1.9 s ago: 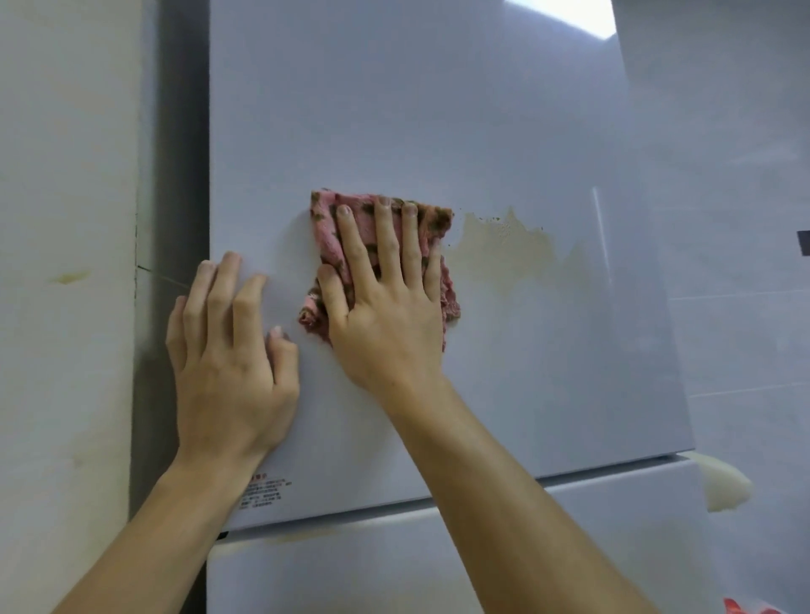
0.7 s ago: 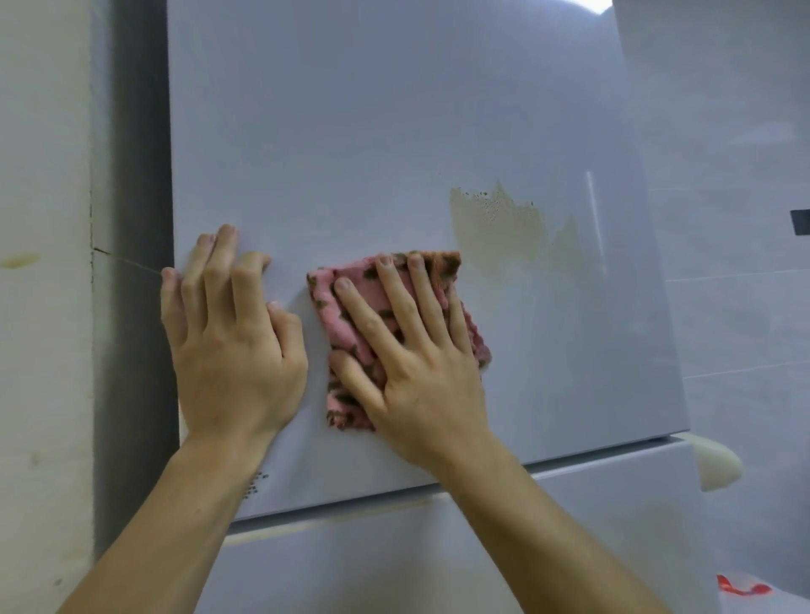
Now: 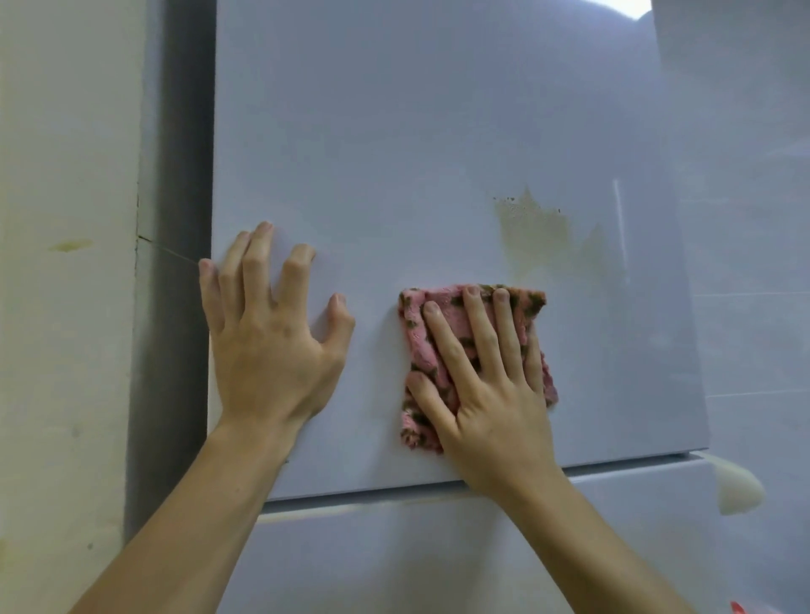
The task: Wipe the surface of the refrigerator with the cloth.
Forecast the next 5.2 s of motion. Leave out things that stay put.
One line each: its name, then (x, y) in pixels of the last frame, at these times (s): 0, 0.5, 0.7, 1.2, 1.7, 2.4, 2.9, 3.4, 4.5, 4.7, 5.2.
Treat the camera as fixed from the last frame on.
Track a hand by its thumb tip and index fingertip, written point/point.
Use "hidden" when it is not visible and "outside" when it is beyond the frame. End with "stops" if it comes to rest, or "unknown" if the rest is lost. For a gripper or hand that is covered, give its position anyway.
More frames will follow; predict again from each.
pink patterned cloth: (475, 362) (476, 235) (483, 305) (505, 193) (539, 352) (593, 347) (613, 230) (648, 324) (676, 320) (658, 400) (554, 313)
left hand: (328, 293)/(300, 251) (336, 291)/(312, 248) (337, 287)/(319, 244) (343, 288)/(338, 241) (419, 299)/(394, 261) (435, 293)/(413, 253) (440, 291)/(420, 248) (449, 301)/(432, 253) (466, 310)/(454, 257) (455, 323)/(448, 268) (431, 330)/(440, 271)
right hand: (421, 367)/(437, 300) (423, 243)/(435, 183) (430, 314)/(444, 254) (452, 194)/(472, 138) (485, 360)/(504, 294) (540, 349)/(567, 288) (571, 228)/(590, 175) (596, 320)/(630, 265) (659, 321)/(661, 272) (637, 399)/(640, 346) (514, 306)/(535, 256)

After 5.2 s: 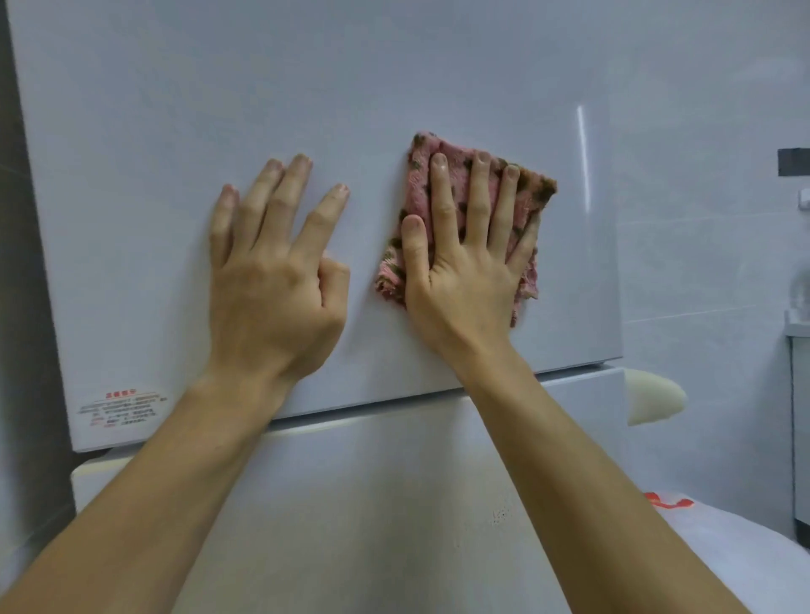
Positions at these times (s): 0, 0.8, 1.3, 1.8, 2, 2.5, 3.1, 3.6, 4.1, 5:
pink patterned cloth: (466, 225) (387, 205) (317, 289) (249, 335) (235, 318) (135, 371) (349, 303) (179, 351) (386, 308) (531, 300)
left hand: (321, 246)/(331, 178) (198, 261)/(210, 184) (164, 285)/(145, 213) (27, 305)/outside (13, 311)/outside outside (6, 315)/outside (9, 317)/outside (168, 343)/(136, 271) (313, 332)/(289, 269)
right hand: (420, 217)/(446, 160) (324, 211)/(342, 144) (243, 289)/(262, 218) (175, 348)/(197, 273) (149, 325)/(172, 249) (53, 397)/(52, 318) (281, 318)/(307, 242) (87, 375)/(113, 290) (321, 321)/(348, 253) (483, 307)/(522, 243)

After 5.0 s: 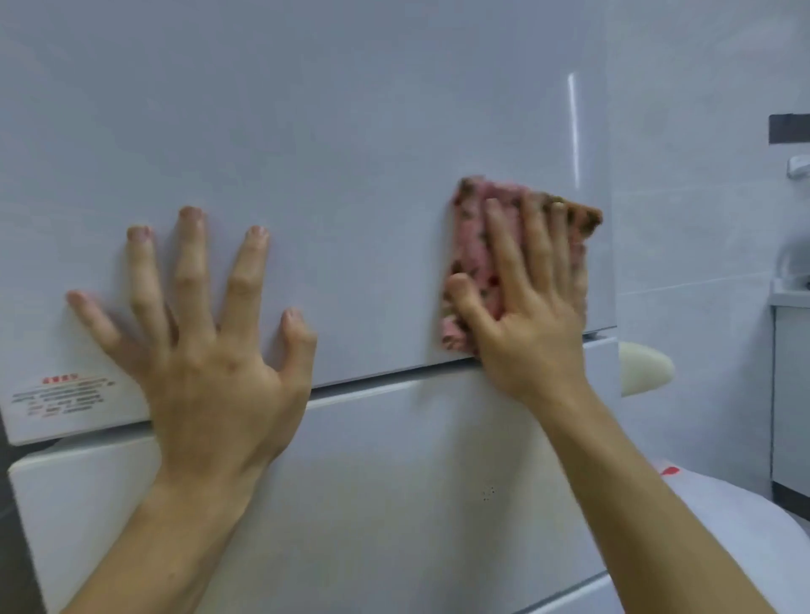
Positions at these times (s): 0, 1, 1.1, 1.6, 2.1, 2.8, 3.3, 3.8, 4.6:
pink patterned cloth: (519, 266) (591, 250) (596, 285) (577, 285) (469, 344) (257, 466) (143, 492) (161, 475) (131, 541)
left hand: (280, 306)/(248, 235) (309, 299)/(259, 231) (312, 300)/(260, 230) (316, 298)/(262, 224) (181, 355)/(148, 282) outside outside outside outside
right hand: (468, 275)/(510, 204) (580, 249)/(630, 210) (587, 269)/(622, 246) (548, 282)/(608, 240) (433, 352)/(470, 291) (190, 487)/(204, 403) (100, 513)/(94, 434) (73, 492)/(97, 402) (24, 587)/(58, 488)

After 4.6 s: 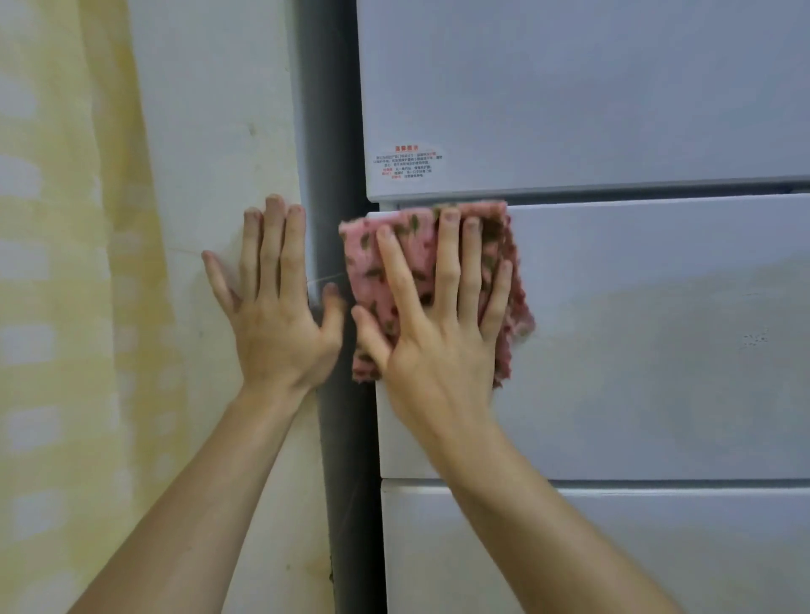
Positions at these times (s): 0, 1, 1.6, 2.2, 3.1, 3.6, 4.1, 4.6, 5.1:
pink patterned cloth: (435, 291) (428, 289) (478, 345) (511, 400) (541, 356) (563, 414) (583, 300) (585, 317) (592, 414)
left hand: (324, 281)/(282, 208) (320, 309)/(278, 233) (317, 325)/(281, 248) (319, 324)/(285, 248) (399, 337)/(380, 271) (426, 339)/(396, 274) (428, 335)/(402, 271) (437, 335)/(408, 271) (436, 338)/(423, 279)
right hand: (366, 306)/(398, 234) (376, 298)/(396, 235) (421, 352)/(442, 290) (453, 399)/(479, 336) (478, 353)/(504, 291) (503, 414)/(531, 357) (519, 299)/(555, 238) (509, 318)/(547, 253) (523, 409)/(559, 353)

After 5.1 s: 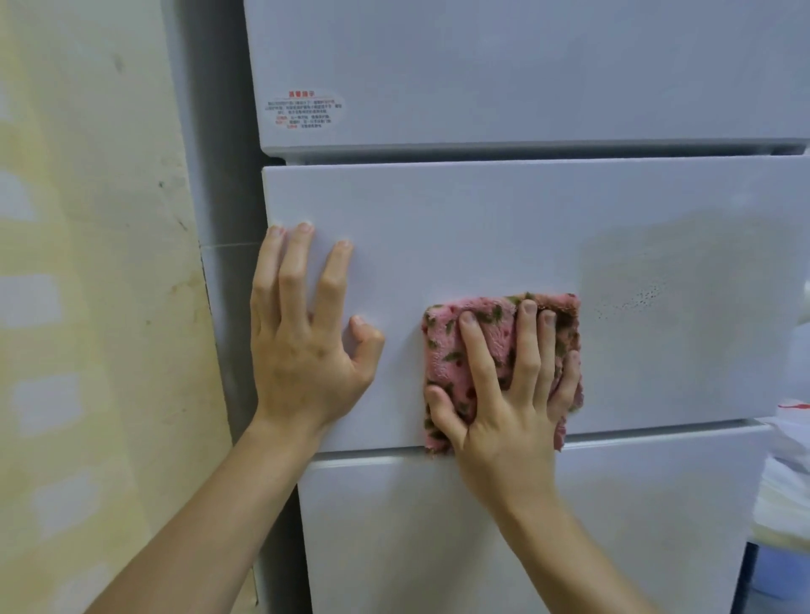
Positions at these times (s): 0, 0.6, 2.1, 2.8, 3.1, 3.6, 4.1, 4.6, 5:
pink patterned cloth: (502, 372) (515, 364) (501, 246) (512, 287) (510, 266) (535, 368) (580, 247) (601, 347) (625, 233)
left hand: (348, 302)/(331, 239) (354, 305)/(355, 240) (373, 301)/(376, 233) (407, 307)/(403, 241) (398, 305)/(397, 237) (429, 323)/(420, 256) (465, 294)/(455, 219) (486, 302)/(486, 236) (527, 295)/(494, 235)
right hand: (439, 372)/(473, 313) (450, 367)/(485, 309) (426, 246)/(483, 174) (436, 292)/(486, 212) (464, 260)/(483, 199) (504, 366)/(520, 311) (545, 248)/(588, 185) (566, 339)/(582, 283) (590, 230)/(609, 170)

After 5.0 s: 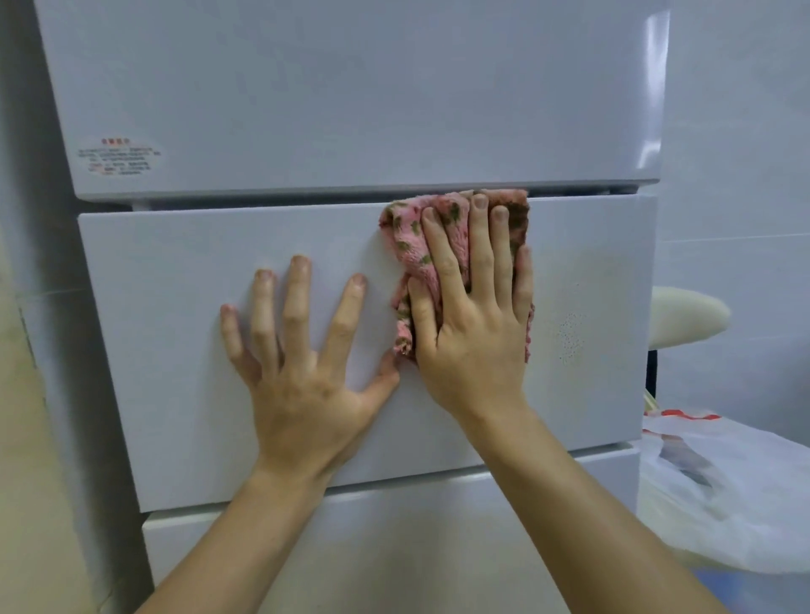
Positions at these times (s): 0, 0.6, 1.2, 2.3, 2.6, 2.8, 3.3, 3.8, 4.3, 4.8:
pink patterned cloth: (461, 273) (480, 328) (501, 387) (511, 314) (513, 304) (530, 383) (568, 276) (568, 371) (588, 329) (612, 230)
left hand: (382, 335)/(343, 277) (384, 333)/(371, 273) (379, 324)/(376, 264) (387, 335)/(384, 266) (397, 341)/(403, 273) (414, 339)/(408, 275) (459, 332)/(429, 268) (458, 331)/(426, 270) (459, 325)/(433, 268) (477, 331)/(434, 269)
right hand: (427, 272)/(442, 214) (438, 322)/(453, 253) (466, 372)/(484, 318) (471, 299)/(504, 238) (483, 294)/(508, 239) (494, 372)/(515, 318) (534, 263)/(558, 209) (535, 358)/(552, 303) (560, 321)/(586, 269) (589, 225)/(614, 172)

